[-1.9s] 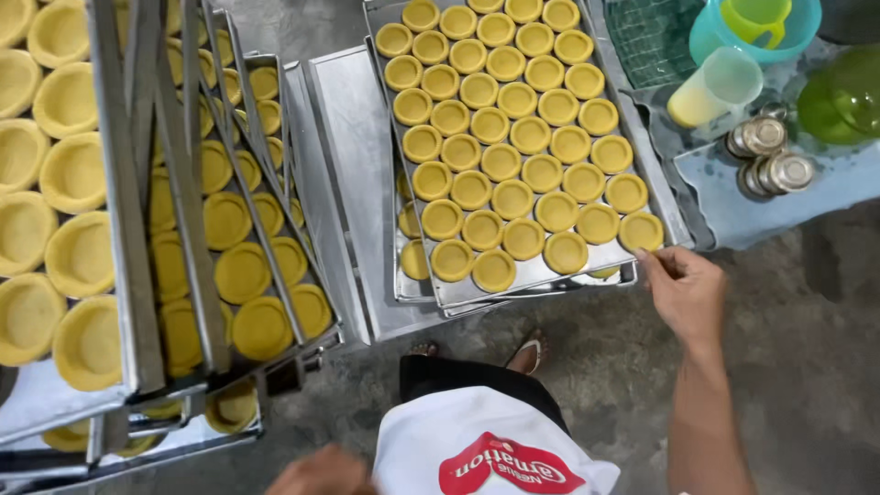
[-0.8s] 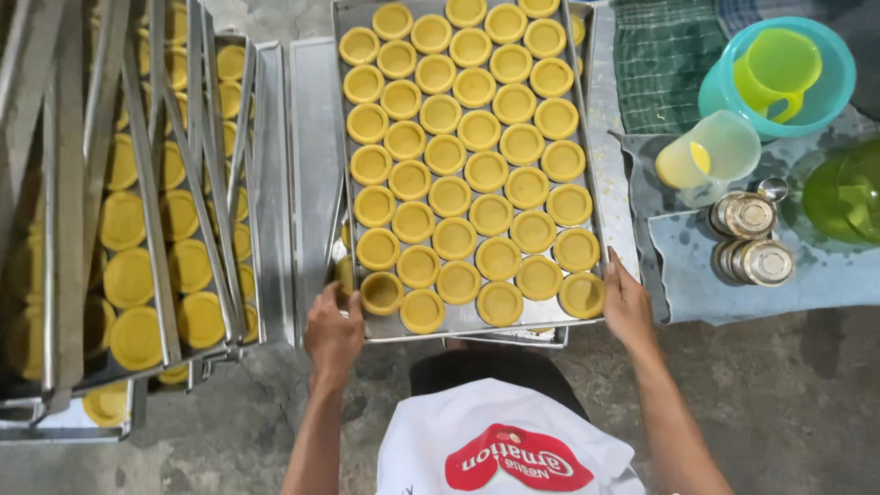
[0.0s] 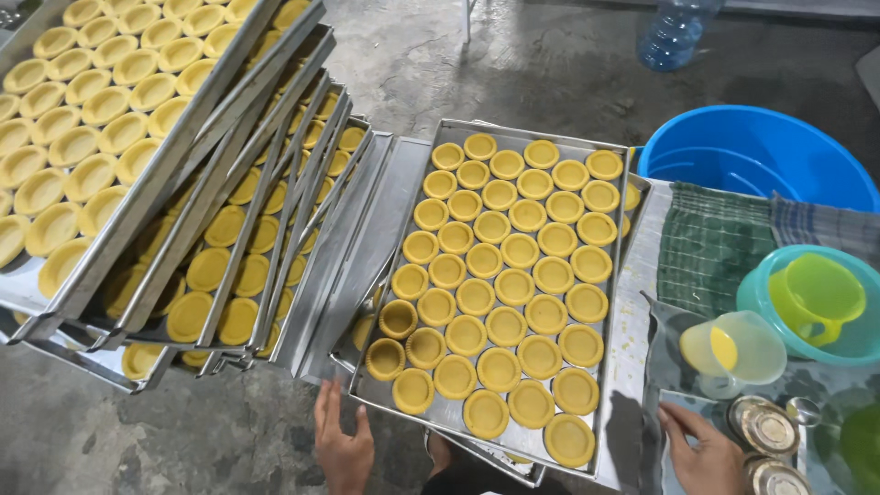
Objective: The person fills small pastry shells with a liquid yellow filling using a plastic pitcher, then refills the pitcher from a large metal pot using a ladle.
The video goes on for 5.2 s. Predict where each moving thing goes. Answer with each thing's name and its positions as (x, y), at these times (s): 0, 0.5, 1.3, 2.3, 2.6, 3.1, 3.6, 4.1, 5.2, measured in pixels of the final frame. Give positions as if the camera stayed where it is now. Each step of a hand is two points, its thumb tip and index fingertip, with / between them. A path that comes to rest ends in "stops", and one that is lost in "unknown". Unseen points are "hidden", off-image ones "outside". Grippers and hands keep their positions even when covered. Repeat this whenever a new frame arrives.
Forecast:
left hand: (358, 408)/(342, 382) (362, 385)/(352, 352) (388, 394)/(395, 339) (472, 382)/(468, 379) (458, 402)/(457, 392) (456, 404)/(459, 396) (458, 406)/(456, 400) (457, 405)/(456, 400) (465, 409)/(471, 386)
right hand: (662, 416)/(658, 419) (511, 382)/(515, 382) (538, 452)/(593, 427) (507, 385)/(519, 359) (510, 365)/(518, 354) (510, 359)/(522, 355) (507, 360)/(517, 356) (504, 358)/(517, 356) (500, 403)/(514, 397)

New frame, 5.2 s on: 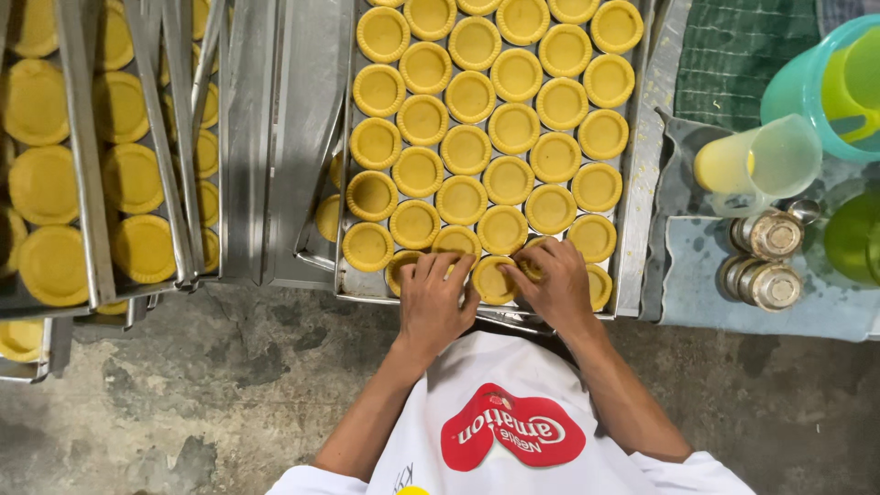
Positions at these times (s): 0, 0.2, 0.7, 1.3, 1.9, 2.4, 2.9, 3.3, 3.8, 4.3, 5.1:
translucent plastic pitcher: (759, 162) (759, 162) (759, 162) (759, 162) (759, 162) (759, 162) (759, 162) (759, 162) (757, 165) (752, 172) (414, 260)
left hand: (470, 284)/(474, 261) (498, 271)/(498, 256) (512, 257)/(509, 250) (545, 282)/(542, 279) (543, 280)/(554, 269) (541, 283)/(558, 267) (542, 282)/(558, 265) (542, 285)/(559, 267) (463, 263)/(457, 238) (377, 209)/(361, 178) (375, 277)/(360, 249)
right hand: (506, 269)/(521, 259) (534, 290)/(558, 242) (539, 288)/(551, 240) (568, 267)/(597, 214) (570, 263)/(604, 212) (558, 309)/(604, 267) (560, 298)/(605, 261) (699, 258)/(693, 268) (756, 200)/(729, 204) (804, 219)/(784, 214) (487, 261)/(473, 228)

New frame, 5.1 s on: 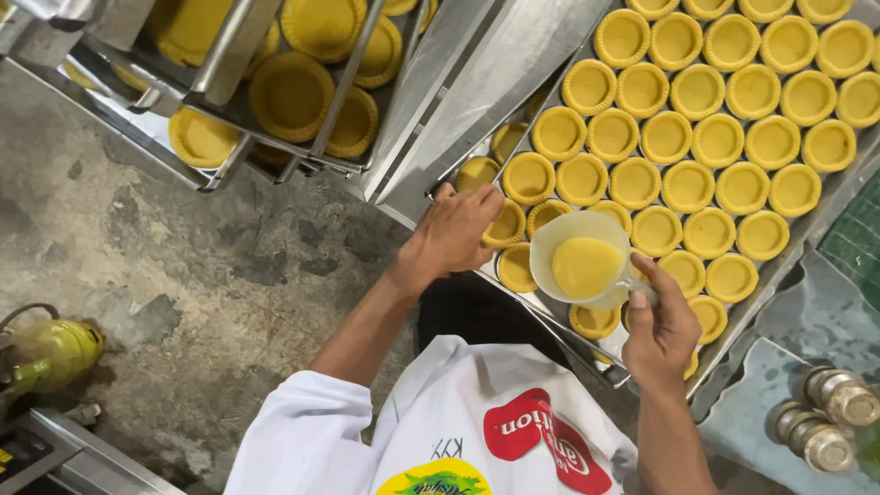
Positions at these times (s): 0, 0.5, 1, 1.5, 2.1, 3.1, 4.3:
translucent plastic pitcher: (583, 258) (551, 252) (546, 245) (550, 245) (576, 228) (580, 188) (548, 235)
left hand: (488, 249)/(494, 217) (492, 242)/(505, 212) (482, 233)/(495, 216) (482, 211)/(485, 203) (482, 208)/(480, 209) (503, 193)/(514, 169) (482, 232)/(480, 217)
right hand: (640, 295)/(641, 257) (595, 276)/(592, 242) (584, 272)/(581, 238) (589, 273)/(587, 237) (632, 237)/(629, 204) (617, 215)/(618, 184) (589, 258)/(594, 233)

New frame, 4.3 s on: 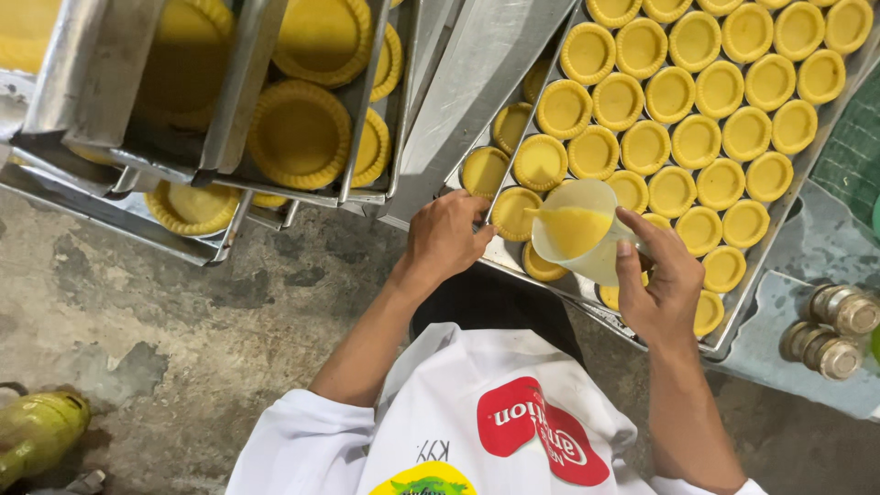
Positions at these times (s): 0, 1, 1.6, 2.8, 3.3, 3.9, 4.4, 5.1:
translucent plastic pitcher: (580, 228) (624, 117) (629, 118) (657, 118) (654, 48) (661, 49) (695, 12) outside
left hand: (495, 228)/(489, 212) (536, 200)/(548, 150) (550, 182)/(556, 128) (562, 147)/(565, 93) (560, 129)/(558, 86) (587, 102)/(589, 47) (581, 93)/(591, 42) (600, 49)/(604, 1)
right hand: (626, 243)/(624, 214) (668, 129)/(664, 93) (675, 132)/(670, 98) (724, 101)/(712, 80) (691, 49)/(689, 13) (701, 48)/(697, 15) outside outside

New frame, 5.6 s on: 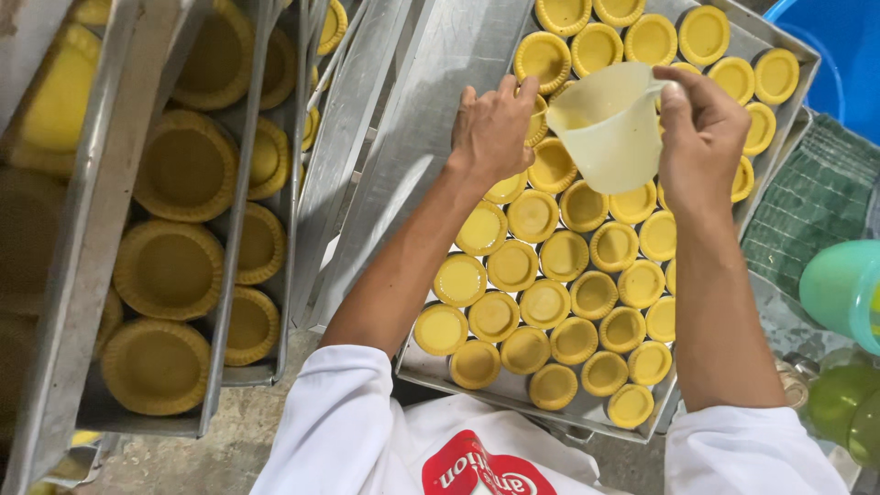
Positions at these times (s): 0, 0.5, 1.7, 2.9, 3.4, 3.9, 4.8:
translucent plastic pitcher: (609, 127) (593, 59) (624, 53) (582, 112) (634, 118) (609, 169) (567, 213)
left hand: (526, 152)/(526, 98) (520, 153)/(522, 100) (480, 287)/(469, 289) (397, 343)/(421, 304) (401, 343)/(419, 311) (408, 341)/(421, 311) (412, 342)/(424, 313)
right hand: (669, 86)/(651, 72) (634, 25)/(621, 9) outside (622, 78)/(609, 60) (725, 91)/(719, 92) (675, 145)/(656, 127) (627, 183)/(612, 172)

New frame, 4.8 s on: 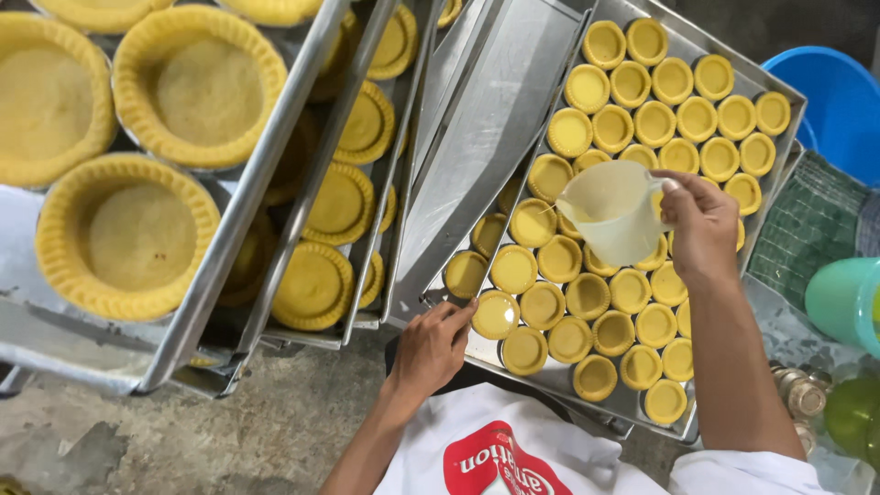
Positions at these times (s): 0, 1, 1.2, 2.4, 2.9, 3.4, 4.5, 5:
translucent plastic pitcher: (613, 210) (640, 30) (642, 17) (840, 449) outside outside outside outside
left hand: (466, 327)/(478, 300) (464, 330)/(473, 306) (464, 331)/(470, 303) (645, 335)/(630, 343) outside outside outside outside
right hand: (668, 183)/(654, 175) (638, 3)/outside (616, 10)/outside outside outside outside outside outside

